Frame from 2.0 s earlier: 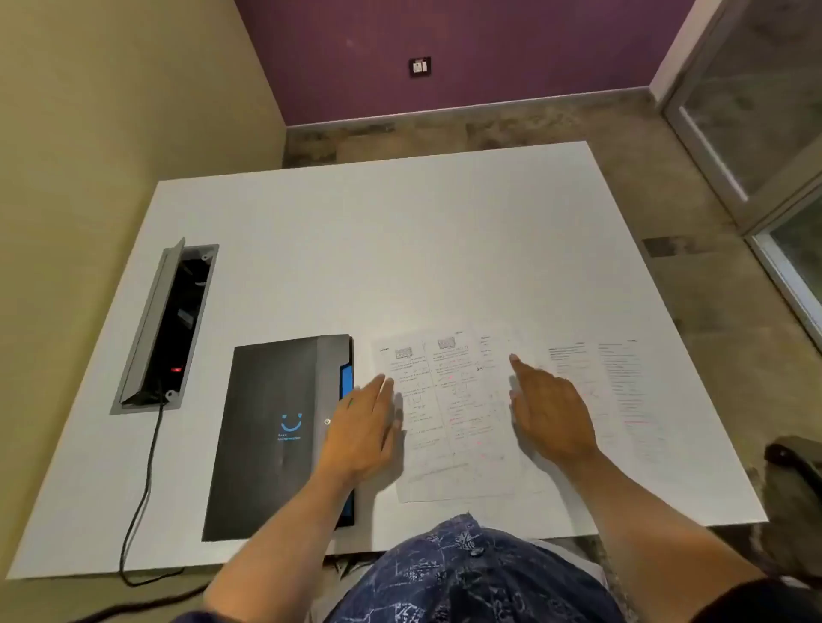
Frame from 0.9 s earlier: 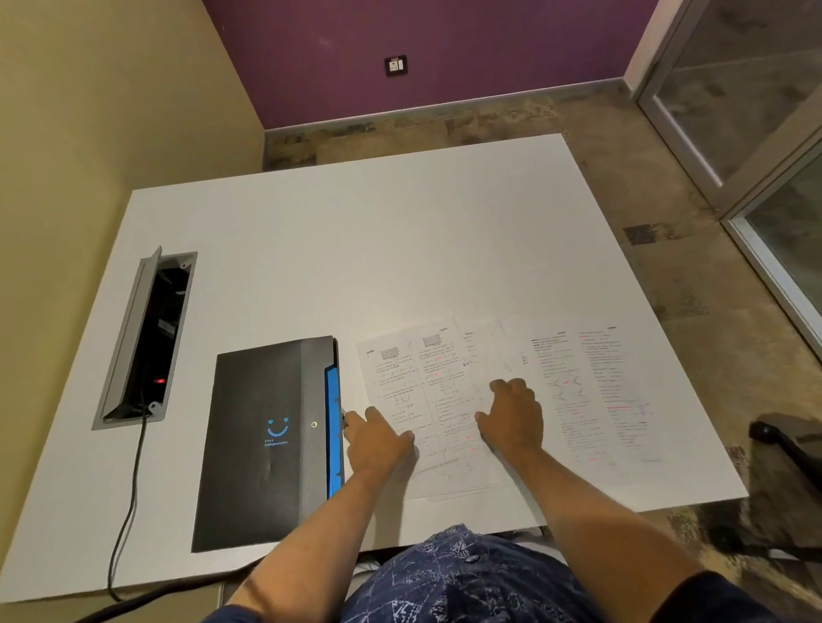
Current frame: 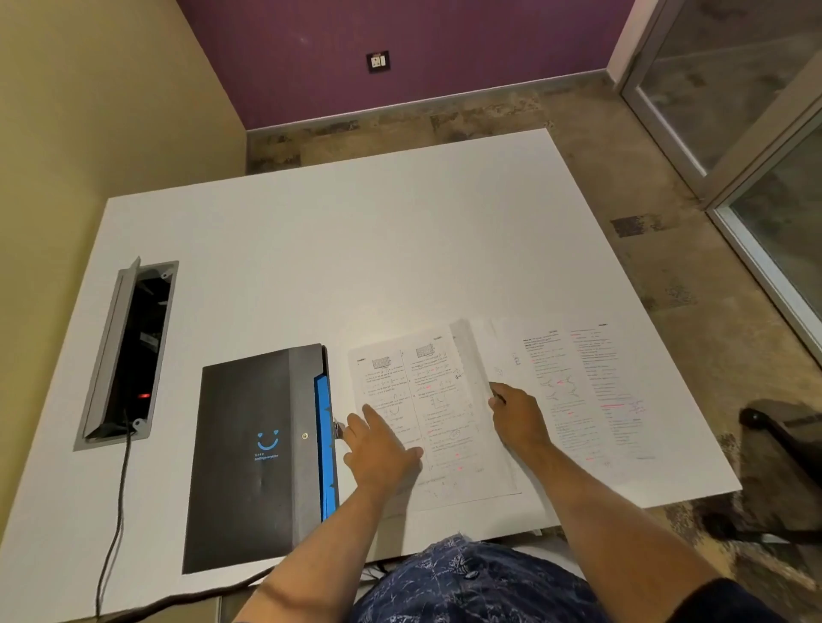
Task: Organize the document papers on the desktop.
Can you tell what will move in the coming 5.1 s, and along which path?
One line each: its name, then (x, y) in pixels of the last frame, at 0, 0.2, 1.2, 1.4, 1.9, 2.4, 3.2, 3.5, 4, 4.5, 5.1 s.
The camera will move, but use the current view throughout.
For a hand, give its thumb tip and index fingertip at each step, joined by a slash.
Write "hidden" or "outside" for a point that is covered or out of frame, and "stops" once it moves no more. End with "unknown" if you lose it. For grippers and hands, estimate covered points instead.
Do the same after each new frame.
stack of printed papers: (426, 421) (424, 420) (430, 422) (432, 421) (436, 422) (430, 421) (451, 419) (463, 420) (464, 424) stops
left hand: (425, 450)/(368, 410) (419, 444)/(362, 409) (413, 427)/(386, 416) (408, 424)/(380, 411) (402, 430)/(393, 425) (398, 430)/(384, 427) (412, 419)/(398, 425) (418, 416)/(408, 422) (426, 413)/(412, 419) (429, 419)/(413, 425) (432, 420)/(408, 410)
right hand: (499, 402)/(488, 392) (503, 398)/(495, 391) (472, 412)/(486, 396) (467, 415)/(474, 397) (491, 414)/(490, 396) (498, 414)/(495, 391) (508, 404)/(527, 378) (510, 401)/(526, 380) (557, 408)/(585, 396) (560, 387)/(567, 381) (540, 391)/(543, 367)

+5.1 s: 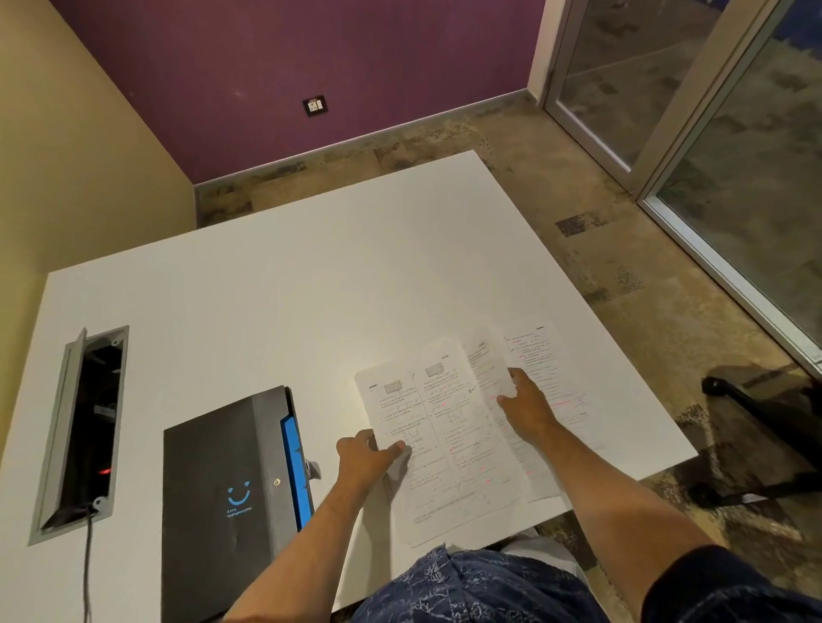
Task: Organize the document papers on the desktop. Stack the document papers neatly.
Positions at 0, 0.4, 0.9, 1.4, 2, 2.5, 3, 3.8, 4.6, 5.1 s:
stack of printed papers: (438, 442) (438, 441) (433, 439) (434, 439) (442, 440) (442, 441) (448, 436) (452, 434) stops
printed paper sheet with pink marks: (538, 401) (538, 401) (538, 401) (538, 401) (538, 401) (535, 403) (507, 414) hidden hidden hidden
left hand: (401, 443)/(378, 437) (405, 446)/(387, 441) (408, 444)/(379, 451) (407, 445)/(382, 452) (404, 444)/(393, 441) (411, 446)/(389, 454) (418, 447)/(399, 443) (424, 442)/(401, 421) (420, 430)/(399, 430) (420, 433)/(407, 428)
right hand: (500, 396)/(500, 372) (465, 394)/(459, 381) (512, 412)/(531, 392) (516, 404)/(529, 392) (491, 385)/(487, 383) (522, 397)/(562, 370) (521, 406)/(558, 388) (492, 390)/(505, 391) (482, 397)/(485, 390) (462, 416)/(459, 403)

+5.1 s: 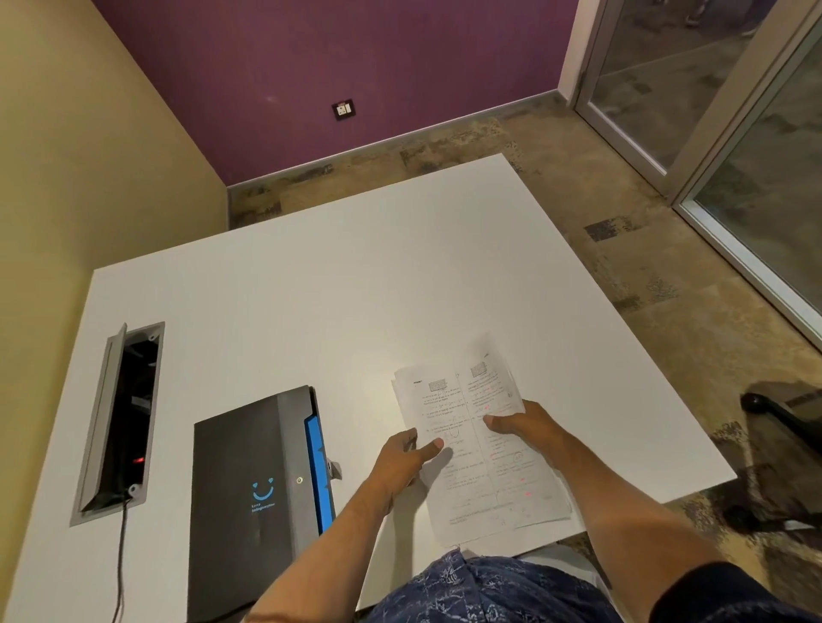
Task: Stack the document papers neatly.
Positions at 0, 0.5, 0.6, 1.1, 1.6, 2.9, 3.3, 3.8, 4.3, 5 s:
stack of printed papers: (478, 443) (458, 425) (454, 420) (455, 378) (463, 388) (440, 357) (464, 402) (470, 407) (479, 402) (461, 353)
left hand: (441, 440)/(429, 434) (422, 428)/(396, 407) (422, 423)/(407, 403) (434, 374)/(422, 337) (440, 396)/(429, 356) (392, 376)/(387, 362) (400, 415)/(400, 396) (398, 425)/(398, 417) (410, 408)/(403, 413) (434, 374)/(423, 357)
right hand: (485, 424)/(482, 411) (483, 423)/(476, 403) (483, 419)/(476, 396) (488, 388)/(490, 354) (489, 397)/(494, 364) (502, 373)/(503, 350) (519, 385)/(525, 363) (525, 407)/(528, 386) (535, 377)/(534, 369) (491, 395)/(505, 359)

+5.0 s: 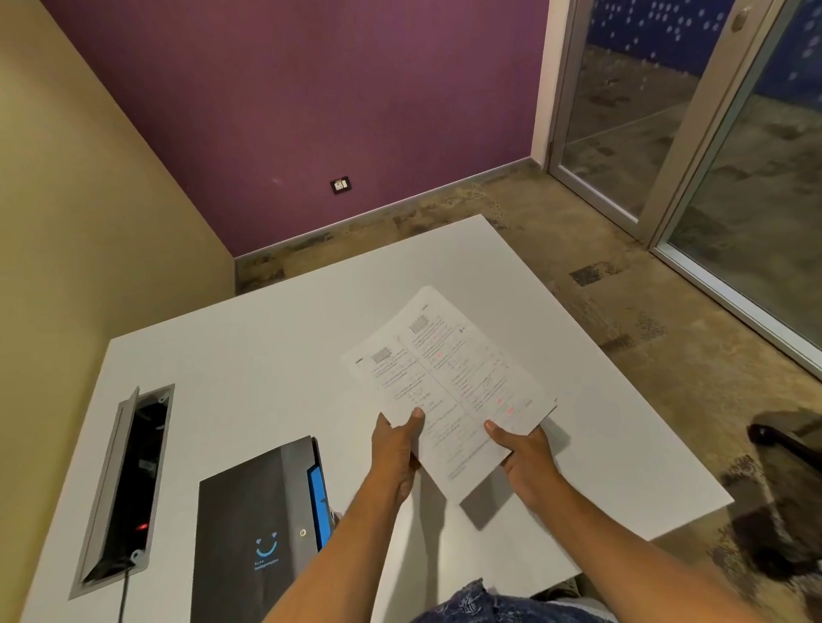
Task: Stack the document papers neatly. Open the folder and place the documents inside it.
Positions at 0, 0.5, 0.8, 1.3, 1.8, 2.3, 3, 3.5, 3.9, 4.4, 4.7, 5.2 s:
black expanding folder with blue smiley: (263, 552) (263, 552) (263, 552) (263, 552) (263, 552) (263, 552) (250, 562) (233, 515) (267, 497) (294, 498) (305, 496) (308, 493)
stack of printed papers: (448, 389) (448, 450) (450, 474) (451, 479) (437, 472) stops
left hand: (426, 411)/(416, 398) (409, 463)/(403, 439) (409, 481)/(398, 472) (412, 505)/(405, 509) (383, 477)/(382, 468) (315, 508)/(302, 505) (316, 524)/(273, 507) (226, 490)/(215, 478) (188, 491)/(191, 484) (264, 467)/(263, 461) (293, 462)/(291, 459) (300, 461)/(298, 460)
right hand: (481, 429)/(493, 394) (505, 454)/(503, 445) (495, 472)/(496, 467) (508, 472)/(510, 447) (465, 474)/(472, 425) (361, 526)/(366, 493) (326, 511)/(326, 517) (264, 460)/(266, 467) (348, 428)/(342, 434) (369, 425)/(378, 436) (456, 465)/(498, 450) (459, 463)/(503, 446)

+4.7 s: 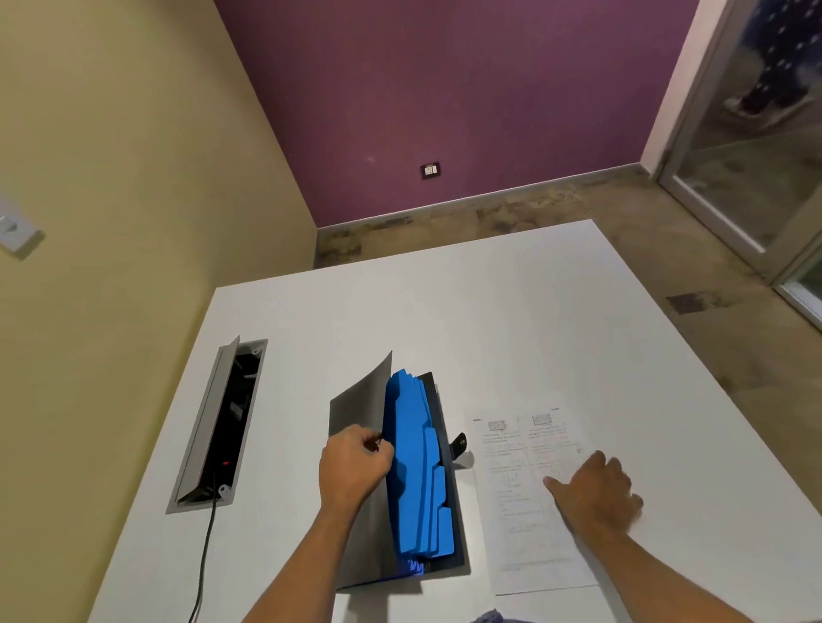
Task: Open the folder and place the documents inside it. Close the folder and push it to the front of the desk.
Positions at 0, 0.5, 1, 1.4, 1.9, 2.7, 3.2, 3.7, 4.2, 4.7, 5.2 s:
black expanding folder with blue smiley: (393, 478) (394, 475) (395, 475) (394, 474) (390, 473) (386, 478) (377, 482) (391, 489) (421, 484) (429, 490) (432, 491)
stack of printed papers: (534, 495) (534, 495) (530, 487) (533, 487) (537, 491) (481, 382) (420, 453) (399, 476) (432, 469) hidden hidden
left hand: (387, 442)/(383, 438) (392, 442)/(388, 440) (387, 441)/(384, 441) (379, 442)/(376, 440) (368, 439)/(367, 436) (365, 440)/(369, 442) (364, 441)/(367, 452) (372, 451)/(375, 456) (399, 445)/(402, 457) (467, 469)/(458, 478) (432, 541)/(416, 480)
right hand: (543, 483)/(592, 478) (545, 481)/(597, 474) (550, 480)/(585, 476) (552, 479)/(574, 477) (561, 483)/(569, 466) (522, 386)/(526, 367) (443, 421)/(433, 395) (393, 451)/(400, 417) (457, 452)/(484, 400) (505, 461)/(497, 461) (482, 486)/(478, 479)

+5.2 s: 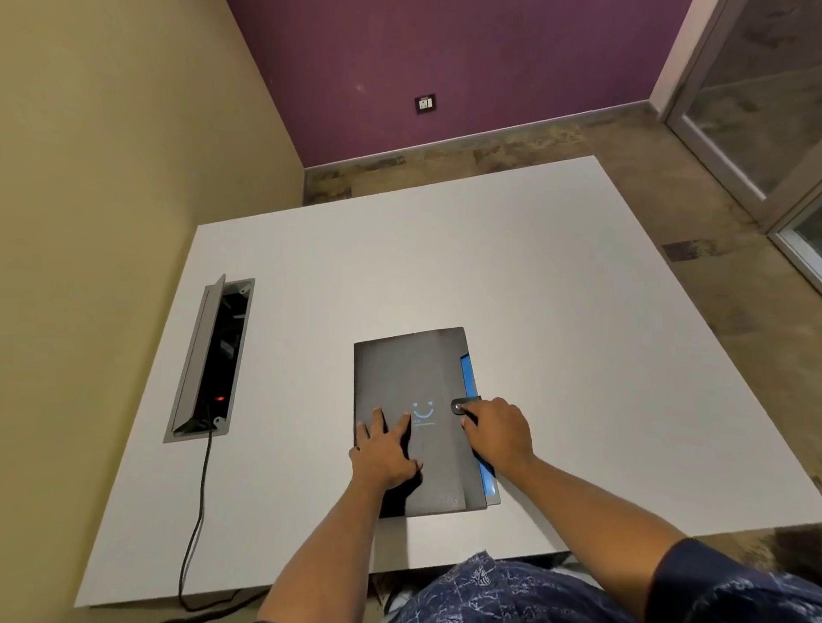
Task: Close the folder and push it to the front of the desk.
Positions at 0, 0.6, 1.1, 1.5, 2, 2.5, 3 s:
black expanding folder with blue smiley: (421, 421) (420, 419) (420, 420) (420, 420) (397, 377) (347, 299) (324, 258)
left hand: (421, 464)/(406, 412) (412, 470)/(406, 413) (409, 466)/(402, 413) (392, 452)/(356, 438) (351, 403)/(348, 414) (317, 330)/(300, 325) (297, 321)/(284, 313)
right hand: (469, 415)/(466, 410) (477, 434)/(460, 397) (467, 427)/(460, 401) (481, 414)/(485, 413) (445, 368)/(444, 358) (399, 322)/(398, 302) (372, 290)/(370, 282)

